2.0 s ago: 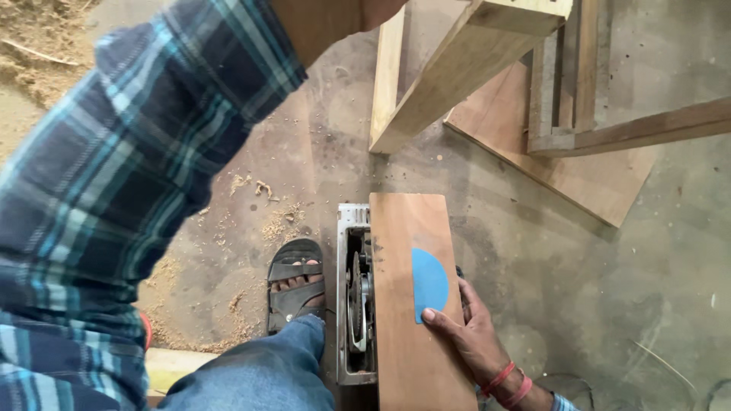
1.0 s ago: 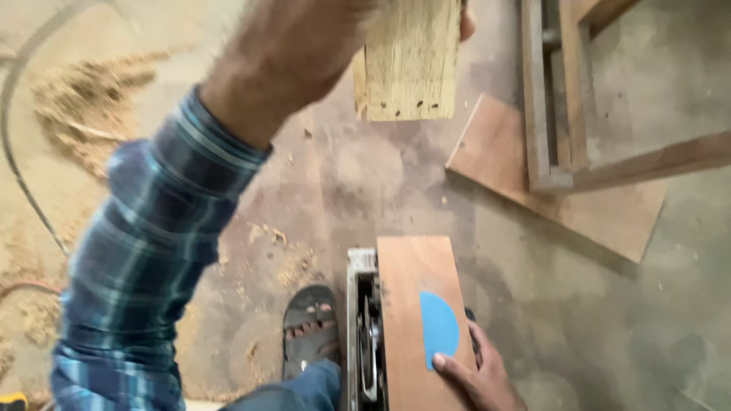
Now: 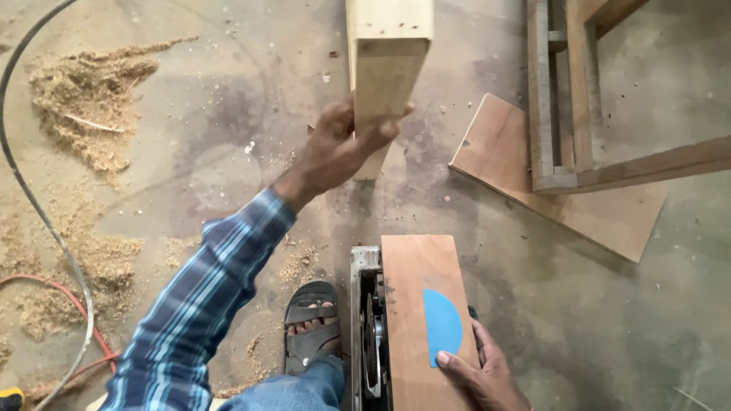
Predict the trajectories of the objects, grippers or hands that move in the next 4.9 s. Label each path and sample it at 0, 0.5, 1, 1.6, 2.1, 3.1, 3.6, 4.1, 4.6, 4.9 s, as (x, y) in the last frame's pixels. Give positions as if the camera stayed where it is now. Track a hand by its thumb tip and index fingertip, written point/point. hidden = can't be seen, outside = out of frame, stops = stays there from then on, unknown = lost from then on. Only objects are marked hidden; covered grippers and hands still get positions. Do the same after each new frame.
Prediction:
pale wooden frame: (386, 69) (381, 146) (402, 187) (419, 207) (428, 211) (457, 192) (456, 192) (456, 197) (459, 198) (465, 202)
left hand: (398, 127)/(405, 112) (427, 133)/(430, 144) (442, 219)/(450, 202) (461, 253)/(460, 229) (456, 267)/(458, 240) (470, 264)/(480, 231) (471, 265)/(479, 236) (472, 270)/(482, 240) stops

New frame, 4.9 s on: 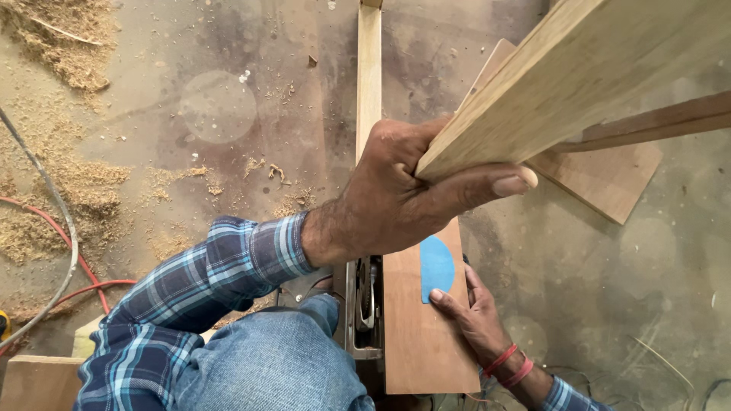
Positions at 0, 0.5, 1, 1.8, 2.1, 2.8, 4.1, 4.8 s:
pale wooden frame: (497, 120) (499, 117) (499, 122) (501, 123) (507, 122) (488, 122) (360, 68) (346, 47)
left hand: (503, 189)/(509, 162) (506, 194)/(510, 161) (511, 193)/(511, 174) (507, 199)/(509, 178) (511, 200)/(513, 176) (510, 189)/(513, 171) (420, 47)/(413, 27) (391, 63)/(380, 58)

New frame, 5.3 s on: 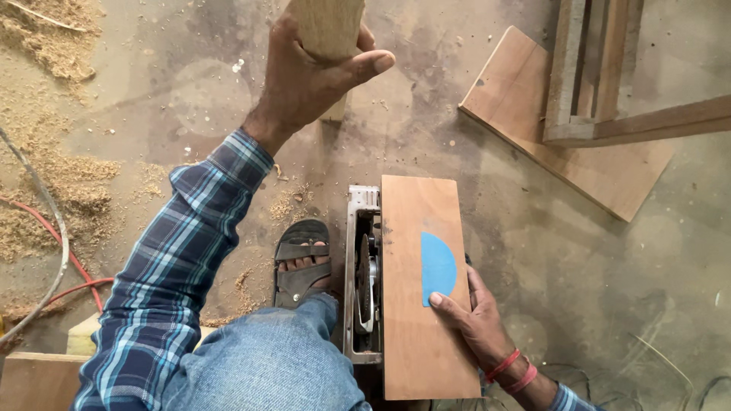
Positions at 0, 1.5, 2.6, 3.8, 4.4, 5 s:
pale wooden frame: (331, 34) (327, 81) stops
left hand: (386, 59)/(369, 41) (392, 205)/(382, 197) stops
right hand: (434, 297)/(444, 263) (433, 298)/(443, 265) (430, 296)/(440, 268) (424, 320)/(471, 261) outside outside

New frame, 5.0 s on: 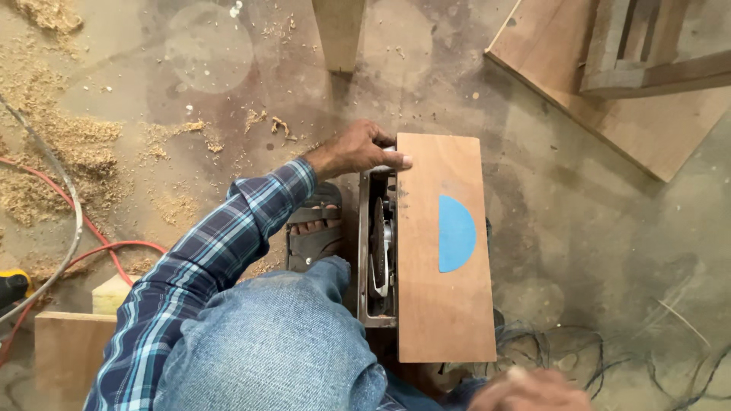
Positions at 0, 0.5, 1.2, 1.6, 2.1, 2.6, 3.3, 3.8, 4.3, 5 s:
yellow pen: hidden (487, 310) (480, 254) (482, 181) (442, 202) (439, 205) (441, 207) (441, 205) (441, 201) (431, 198)
black pen cap: hidden (467, 323) (491, 291) (444, 193) (428, 166) (431, 169) (434, 173) hidden hidden hidden
left hand: (413, 165)/(407, 161) (413, 163)/(404, 161) (415, 163)/(411, 155) (422, 163)/(412, 161) (422, 164)/(415, 159) (423, 161)/(409, 156) (437, 163)/(433, 171) (407, 98)/(400, 119) (387, 170)/(352, 190) (412, 198)/(397, 180)
right hand: outside/(502, 407) (531, 278)/(530, 274) (480, 238)/(463, 221) (504, 173)/(506, 172) (451, 223)/(441, 210) (441, 221)/(428, 223) (443, 220)/(429, 222) (443, 220)/(429, 221) (442, 218)/(431, 221) (440, 222)/(426, 210)

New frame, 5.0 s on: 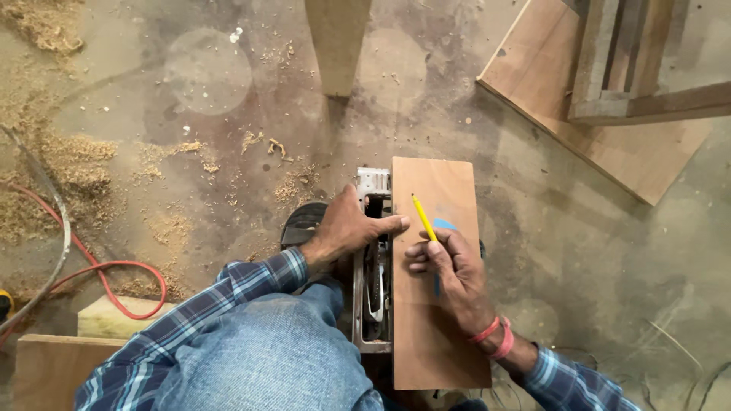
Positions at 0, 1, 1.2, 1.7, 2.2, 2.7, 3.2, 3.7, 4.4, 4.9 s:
yellow pen: (425, 221) (380, 166) (377, 165) (374, 158) (380, 152) (385, 154) (389, 156) (396, 154) (407, 150) (432, 340)
left hand: (406, 221)/(392, 202) (402, 223)/(376, 198) (404, 223)/(372, 195) (405, 224)/(382, 196) (405, 226)/(382, 209) (408, 226)/(388, 208) (409, 226)/(392, 200) (415, 230)/(391, 203) (416, 231)/(392, 207) (416, 229)/(400, 215)
right hand: (434, 245)/(420, 233) (370, 164)/(388, 163) (368, 164)/(385, 164) (369, 164)/(381, 161) (373, 159)/(385, 157) (373, 178)/(380, 170) (381, 152)/(391, 150) (386, 174)/(382, 169) (402, 147)/(410, 145) (431, 346)/(429, 336)

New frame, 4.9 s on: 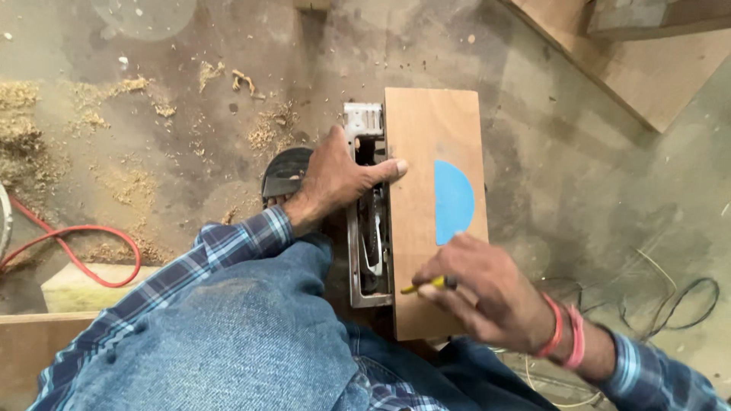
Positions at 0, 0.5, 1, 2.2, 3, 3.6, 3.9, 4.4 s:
yellow pen: (426, 285) (391, 286) (385, 282) (388, 272) (484, 213) (386, 289) (379, 283) (502, 185)
left hand: (404, 165)/(385, 151) (406, 165)/(386, 152) (406, 167)/(383, 157) (406, 167)/(385, 153) (405, 169)/(371, 154) (404, 168)/(381, 156) (403, 169)/(375, 153) (403, 169)/(370, 147)
right hand: (424, 292)/(422, 281) (392, 306)/(393, 293) (387, 297)/(389, 285) (387, 293)/(391, 281) (471, 211)/(476, 207) (384, 309)/(387, 292) (386, 302)/(386, 287) (482, 201)/(477, 190)

